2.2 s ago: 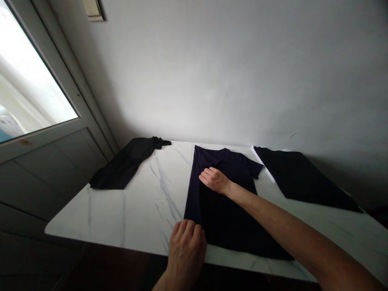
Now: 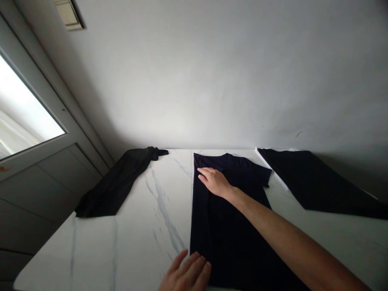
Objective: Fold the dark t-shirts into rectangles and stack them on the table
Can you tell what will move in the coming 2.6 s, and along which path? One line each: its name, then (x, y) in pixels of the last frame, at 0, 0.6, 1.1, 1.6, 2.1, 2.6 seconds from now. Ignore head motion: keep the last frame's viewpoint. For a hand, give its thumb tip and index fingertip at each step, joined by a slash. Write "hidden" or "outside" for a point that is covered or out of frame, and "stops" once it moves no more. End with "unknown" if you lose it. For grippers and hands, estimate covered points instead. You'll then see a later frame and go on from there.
dark navy t-shirt: (229, 214) (222, 197) (223, 199) (223, 199) (222, 203) (224, 210)
right hand: (200, 176)/(197, 170) (212, 167)/(216, 168) (216, 168)/(217, 165) (217, 169)/(216, 163) (212, 169)/(212, 168) (213, 171)/(212, 167)

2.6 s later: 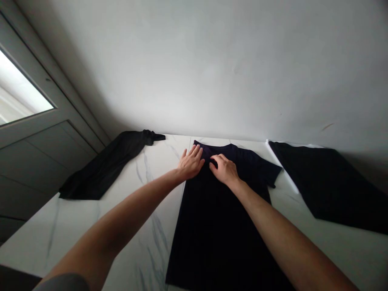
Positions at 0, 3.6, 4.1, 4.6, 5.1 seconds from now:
right hand: (211, 163)/(210, 158) (220, 159)/(226, 158) (218, 156)/(217, 158) (241, 199)/(241, 202) (257, 279)/(265, 281)

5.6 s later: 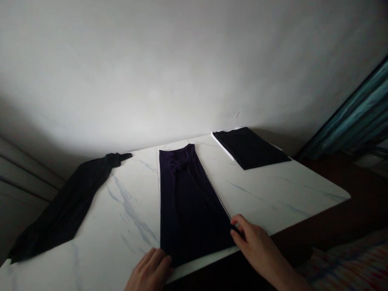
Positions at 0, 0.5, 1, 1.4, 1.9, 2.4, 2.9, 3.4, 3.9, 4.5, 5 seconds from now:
dark navy t-shirt: (187, 198) (187, 202) (186, 194) (186, 197) (188, 198) (187, 196) (187, 192) (187, 189) (186, 186) (185, 181) (184, 181)
left hand: (165, 267)/(175, 261) (213, 199)/(213, 185) (222, 218)/(223, 197) (223, 213)/(218, 190) (198, 183)/(194, 171) (194, 166)/(195, 162) (192, 165)/(192, 157) (192, 164)/(191, 157) (188, 156)/(189, 154) (193, 146)/(191, 147) (190, 145)/(191, 141)
right hand: (233, 228)/(231, 226) (234, 233)/(230, 230) (227, 232)/(220, 215) (210, 172)/(208, 173) (202, 165)/(205, 167) (196, 157)/(200, 159) (197, 156)/(199, 156) (195, 160)/(190, 158) (200, 154)/(198, 153) (197, 148)/(196, 151) (195, 148)/(195, 152)

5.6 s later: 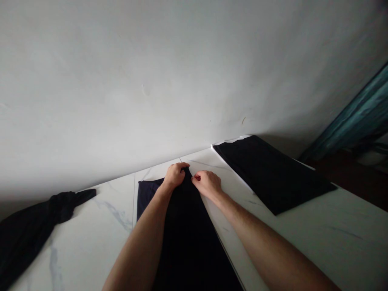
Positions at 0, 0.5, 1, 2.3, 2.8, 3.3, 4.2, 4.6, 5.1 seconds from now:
dark navy t-shirt: (181, 236) (181, 237) (181, 235) (182, 252) (182, 255) (182, 256) (184, 253) (184, 247) (184, 242)
left hand: (181, 171)/(189, 165) (183, 171)/(188, 167) (177, 166)/(184, 162) (164, 191)/(163, 191) (165, 194)/(159, 187) (171, 197)/(163, 181) (190, 189)/(186, 176) (193, 189)/(189, 177) (201, 195)/(196, 182)
right hand: (193, 178)/(194, 180) (194, 178)/(194, 180) (193, 178)/(195, 180) (194, 178)/(194, 180) (194, 179)/(194, 180) (195, 179)/(194, 181) (193, 179)/(194, 180) (198, 171)/(196, 169) (183, 169)/(184, 169)

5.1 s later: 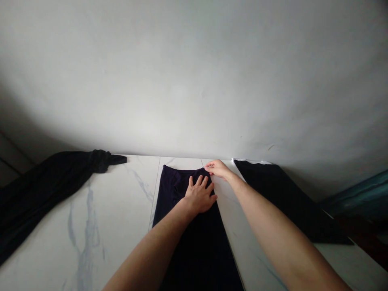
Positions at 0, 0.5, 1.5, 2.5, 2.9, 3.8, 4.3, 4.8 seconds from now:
dark navy t-shirt: (189, 230) (191, 231) (190, 257) (187, 272) (188, 265) (186, 248) (188, 245) (192, 264)
left hand: (218, 196)/(214, 184) (216, 191)/(210, 178) (169, 259)/(175, 230) (198, 221)/(200, 217) (198, 216)/(199, 215) (211, 197)/(209, 185) (215, 189)/(209, 176) (181, 233)/(182, 206)
right hand: (203, 169)/(204, 169) (207, 164)/(206, 167) (214, 190)/(211, 180) (216, 252)/(212, 224) (216, 253)/(212, 224) (211, 248)/(208, 220) stops

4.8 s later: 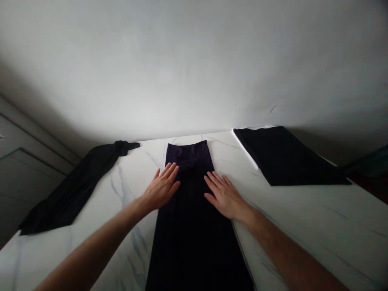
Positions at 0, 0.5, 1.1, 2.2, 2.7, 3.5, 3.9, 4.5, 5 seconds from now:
dark navy t-shirt: (193, 204) (193, 207) (188, 208) (189, 208) (184, 202) (191, 190) (190, 188) stops
left hand: (180, 183)/(181, 168) (170, 277)/(176, 239) outside/(181, 274) outside/(213, 248) (178, 192)/(184, 180) (166, 150)/(169, 145) (170, 148)/(168, 148) (172, 147)/(170, 145) (178, 154)/(180, 149)
right hand: (205, 194)/(203, 177) (203, 208)/(203, 187) outside/(209, 246) (222, 285)/(216, 246) (196, 198)/(189, 178) (173, 167)/(175, 157) (173, 167)/(174, 156) (173, 167)/(174, 156) (173, 163)/(174, 154)

